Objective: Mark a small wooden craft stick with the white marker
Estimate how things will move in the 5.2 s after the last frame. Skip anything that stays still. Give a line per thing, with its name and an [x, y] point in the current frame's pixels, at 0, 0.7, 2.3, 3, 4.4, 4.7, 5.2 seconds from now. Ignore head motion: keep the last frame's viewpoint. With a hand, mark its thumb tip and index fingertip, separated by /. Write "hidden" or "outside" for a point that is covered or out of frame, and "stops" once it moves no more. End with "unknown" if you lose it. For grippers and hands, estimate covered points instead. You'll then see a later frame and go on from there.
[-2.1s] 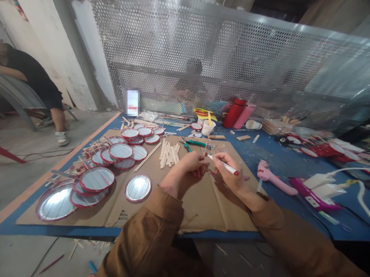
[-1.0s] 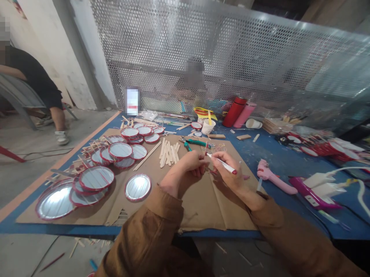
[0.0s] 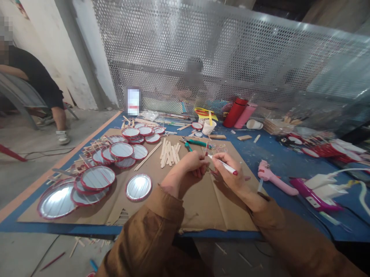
white marker with red end: [223, 165] [223, 165] [229, 163] [208, 166] stops
white-grey marker: hidden hidden hidden [237, 168] [225, 162] stops
right hand: [214, 159]/[213, 160] [214, 160]/[213, 161] [219, 157]/[217, 157] [248, 159]/[242, 160] [219, 155]/[216, 159] stops

